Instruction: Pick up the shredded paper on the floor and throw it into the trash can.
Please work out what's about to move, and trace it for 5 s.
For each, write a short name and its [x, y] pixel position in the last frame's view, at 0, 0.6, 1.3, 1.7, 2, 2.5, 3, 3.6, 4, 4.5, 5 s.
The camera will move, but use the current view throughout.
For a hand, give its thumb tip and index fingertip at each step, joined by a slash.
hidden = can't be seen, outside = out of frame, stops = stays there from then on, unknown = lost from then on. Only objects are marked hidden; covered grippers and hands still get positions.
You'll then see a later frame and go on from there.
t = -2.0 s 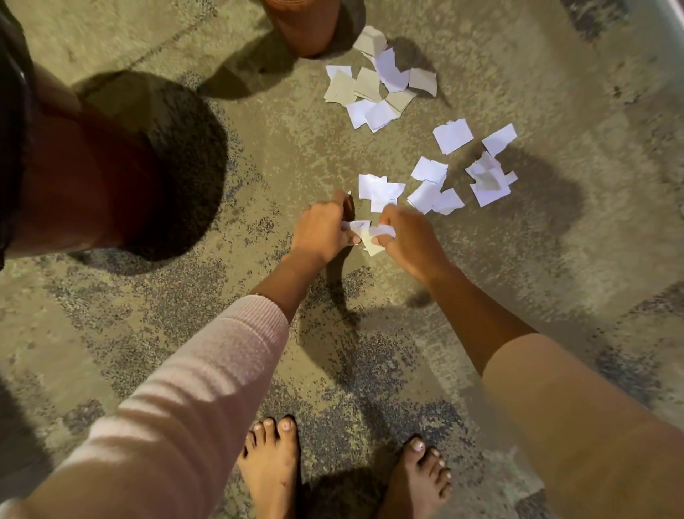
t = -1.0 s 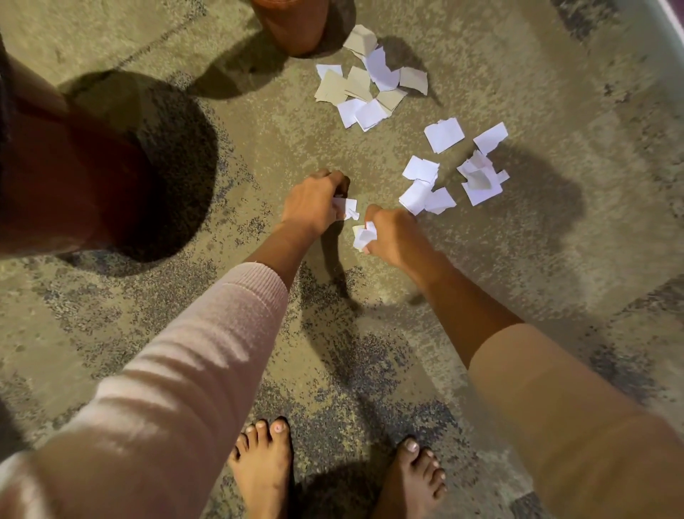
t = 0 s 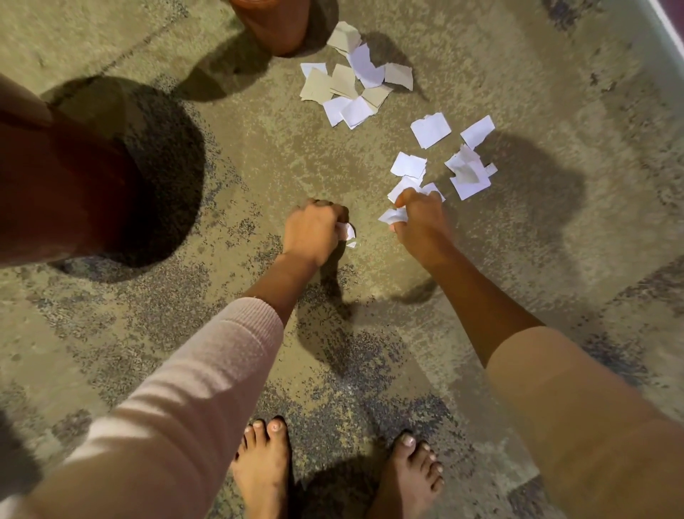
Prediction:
bunch of white paper scraps: [392, 216] [426, 189] [399, 188] [187, 169] outside outside outside outside hidden hidden hidden
left hand: [334, 225]/[336, 219] [408, 202]/[411, 194] [338, 210]/[347, 196] [10, 188]/[14, 172] outside outside outside [301, 183]/[304, 147] [350, 243]/[348, 217] [348, 243]/[346, 239] [376, 216]/[376, 210]
right hand: [395, 218]/[401, 206] [436, 198]/[438, 188] [399, 206]/[397, 160] [97, 160]/[32, 108] outside outside outside [403, 131]/[383, 108] [435, 218]/[461, 188] [433, 199]/[452, 183] [476, 189]/[485, 179]

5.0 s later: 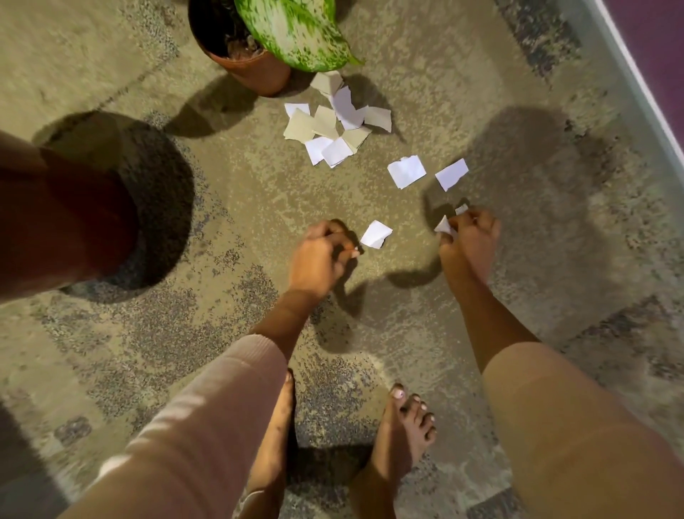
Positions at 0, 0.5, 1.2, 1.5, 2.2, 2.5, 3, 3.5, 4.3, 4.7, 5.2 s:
bunch of beige and white paper scraps: [332, 122] [332, 122] [332, 122] [332, 122] [338, 144] [347, 153] [343, 162] [304, 208] outside outside outside
left hand: [351, 254]/[351, 247] [378, 242]/[384, 225] [399, 176]/[404, 175] [358, 162]/[351, 154] [324, 153]/[317, 117] [329, 182]/[336, 148] [318, 170]/[329, 161] [260, 207]/[259, 202] outside outside outside
right hand: [446, 231]/[456, 220] [454, 217]/[456, 208] [450, 187]/[454, 172] [413, 167]/[415, 161] [343, 139]/[339, 129] [359, 171]/[346, 154] [363, 157]/[356, 153] [323, 206]/[325, 210] outside outside outside

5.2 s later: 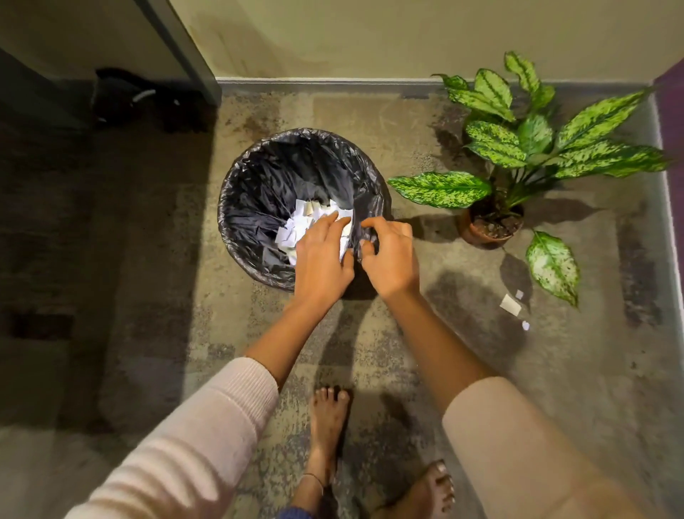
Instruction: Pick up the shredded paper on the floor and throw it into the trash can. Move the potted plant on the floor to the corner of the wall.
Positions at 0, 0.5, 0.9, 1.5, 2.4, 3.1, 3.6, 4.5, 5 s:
beige paper scrap: [511, 305] [511, 305] [511, 305] [518, 312] [511, 302] [406, 235] [314, 215] hidden hidden
tiny white paper scrap: [526, 325] [526, 325] [526, 325] [527, 326] [540, 317] [419, 241] [332, 217] hidden hidden
left hand: [351, 253]/[348, 220] [473, 315]/[480, 294] [507, 322]/[518, 309] [516, 304]/[522, 298] [501, 302]/[503, 298] [405, 241]/[403, 236] [310, 221]/[309, 210] [386, 205]/[391, 197] [476, 235]/[467, 232]
right hand: [372, 243]/[369, 225] [504, 317]/[500, 306] [539, 341]/[535, 337] [533, 330]/[531, 326] [539, 319]/[537, 314] [421, 247]/[420, 232] [331, 225]/[332, 201] [433, 213]/[430, 200] [581, 219]/[572, 223]

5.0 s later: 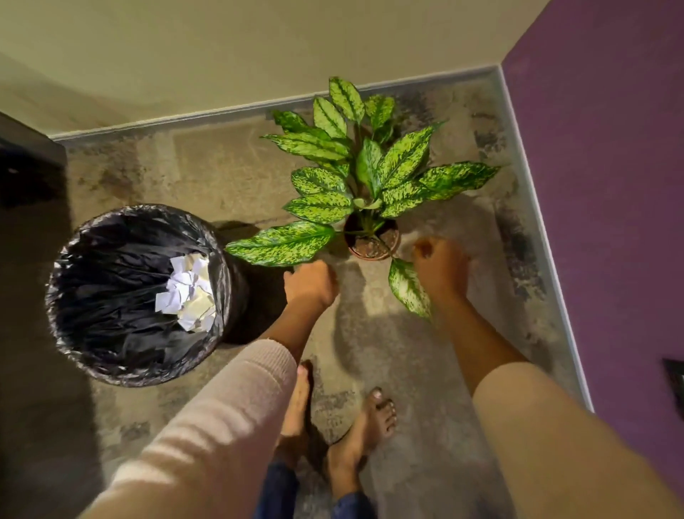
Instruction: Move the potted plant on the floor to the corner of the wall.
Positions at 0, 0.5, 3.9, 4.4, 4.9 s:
potted plant with variegated leaves: [371, 223] [371, 223] [471, 107] [466, 123] [462, 130]
left hand: [334, 277]/[329, 272] [362, 228]/[356, 230] unknown
right hand: [417, 248]/[413, 251] [407, 234]/[415, 229] [538, 90]/[505, 111] [523, 104]/[507, 119] [508, 117]/[501, 123]

